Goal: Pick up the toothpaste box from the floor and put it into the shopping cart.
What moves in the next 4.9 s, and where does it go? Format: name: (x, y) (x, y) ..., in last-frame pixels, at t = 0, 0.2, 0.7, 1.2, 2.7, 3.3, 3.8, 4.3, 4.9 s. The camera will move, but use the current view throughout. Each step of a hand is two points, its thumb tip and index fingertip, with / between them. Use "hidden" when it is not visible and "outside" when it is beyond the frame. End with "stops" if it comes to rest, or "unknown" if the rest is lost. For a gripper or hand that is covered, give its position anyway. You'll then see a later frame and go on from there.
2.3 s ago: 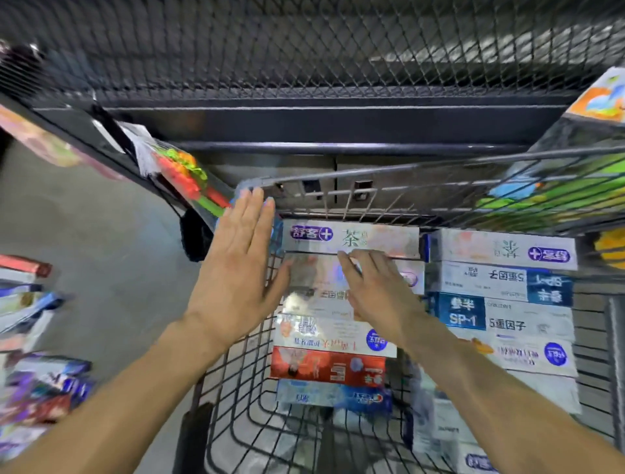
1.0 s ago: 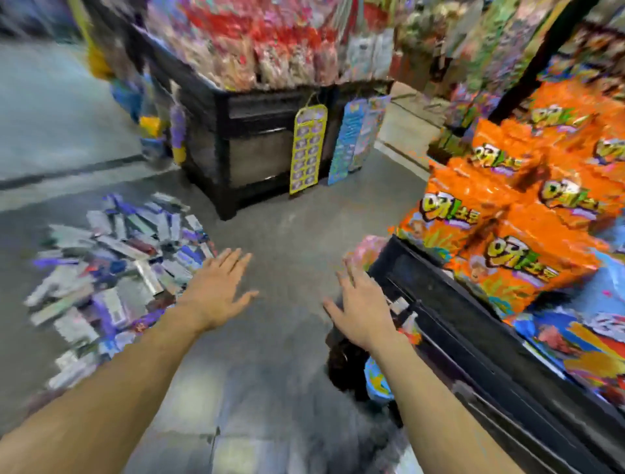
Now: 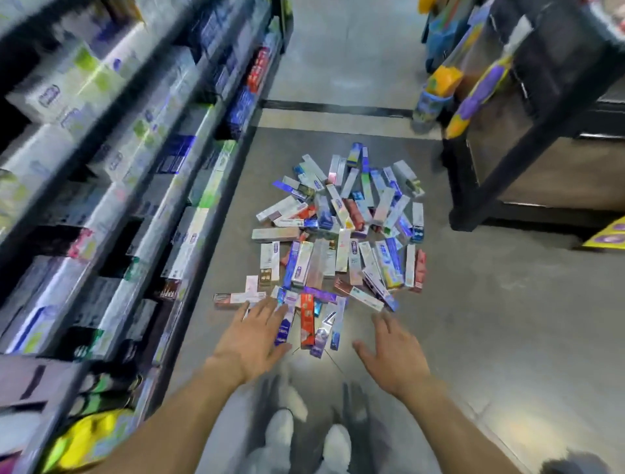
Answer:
red toothpaste box: (308, 319) (308, 319) (308, 321) (310, 318) hidden hidden hidden outside outside
light blue gradient toothpaste box: (338, 323) (338, 323) (338, 322) (339, 320) hidden hidden hidden hidden outside
left hand: (293, 332)/(284, 296) (312, 320)/(305, 293) (315, 317)/(304, 309) (320, 314)/(312, 310) unknown
right hand: (356, 336)/(373, 310) (340, 329)/(354, 308) (333, 325)/(341, 316) (334, 320)/(338, 319) unknown

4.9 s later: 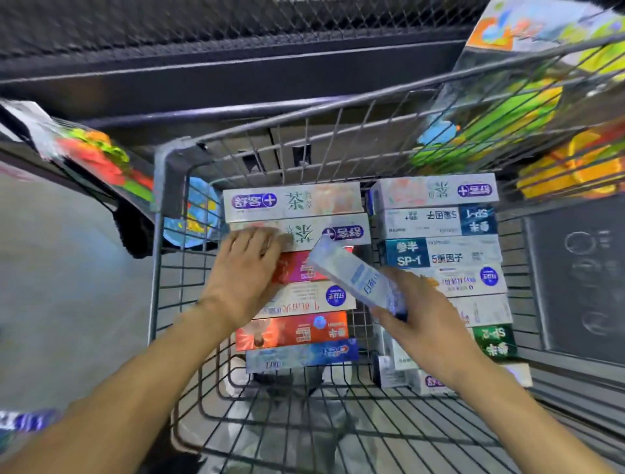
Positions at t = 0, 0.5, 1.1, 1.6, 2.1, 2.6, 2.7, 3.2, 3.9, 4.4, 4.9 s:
light blue gradient toothpaste box: (359, 279) (291, 300) (298, 299) stops
white and navy toothpaste box with a 7: outside outside outside outside outside outside outside outside (7, 430) outside outside
left hand: (276, 287)/(277, 238) (219, 301)/(190, 243) (219, 299)/(193, 242) outside/(24, 284) unknown
right hand: (373, 305)/(368, 269) (320, 316)/(303, 286) (294, 311)/(296, 280) (93, 384)/(165, 248) unknown

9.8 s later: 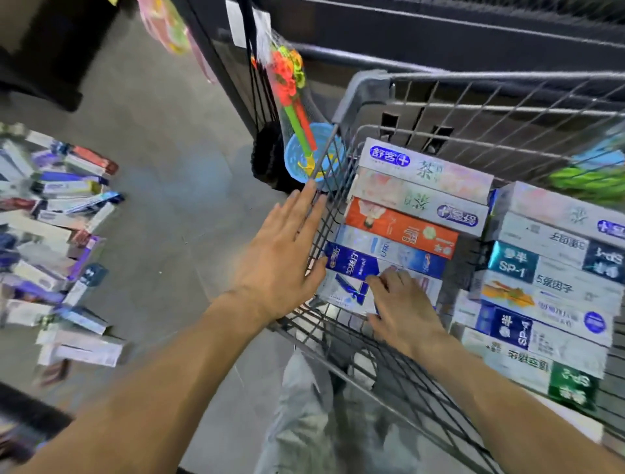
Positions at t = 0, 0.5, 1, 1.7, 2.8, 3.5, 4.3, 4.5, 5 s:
white and navy toothpaste box with a 7: (83, 356) (83, 356) (83, 356) (83, 356) (83, 356) (66, 359) outside outside hidden
shiny blue Crest toothpaste box: (82, 319) (82, 319) (82, 319) (82, 319) (82, 319) (80, 323) outside outside hidden
left hand: (321, 256)/(319, 198) (321, 263)/(318, 202) outside outside (24, 353)/(21, 357) (52, 349)/(69, 352) outside outside unknown
right hand: (376, 331)/(378, 292) (368, 297)/(382, 258) outside outside (36, 323)/(42, 305) (71, 332)/(79, 325) outside outside unknown

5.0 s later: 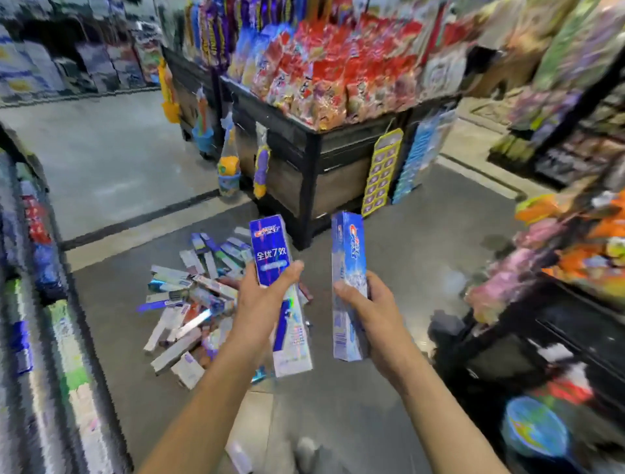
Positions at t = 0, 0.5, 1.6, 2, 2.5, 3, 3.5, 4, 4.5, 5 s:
white and navy toothpaste box with a 7: (280, 295) (577, 463) outside outside outside outside outside outside outside outside
shiny blue Crest toothpaste box: (350, 285) outside outside outside outside outside outside outside outside outside
left hand: (302, 265)/(287, 260) outside/(605, 429) outside outside outside outside outside outside outside outside
right hand: (336, 292)/(337, 284) outside outside outside outside outside outside outside outside outside

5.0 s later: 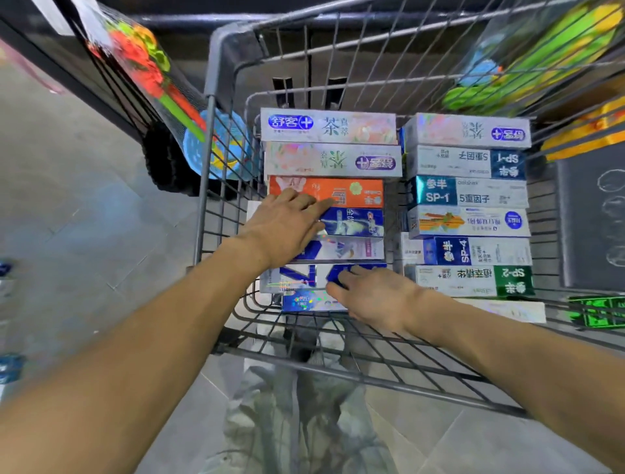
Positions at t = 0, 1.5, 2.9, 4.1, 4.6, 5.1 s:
white and navy toothpaste box with a 7: (320, 222) (316, 223) (334, 314) hidden hidden hidden
left hand: (321, 221)/(328, 194) (318, 223)/(321, 198) (317, 296)/(316, 257) unknown
right hand: (356, 299)/(332, 281) (373, 303)/(317, 288) (407, 291)/(416, 226) unknown

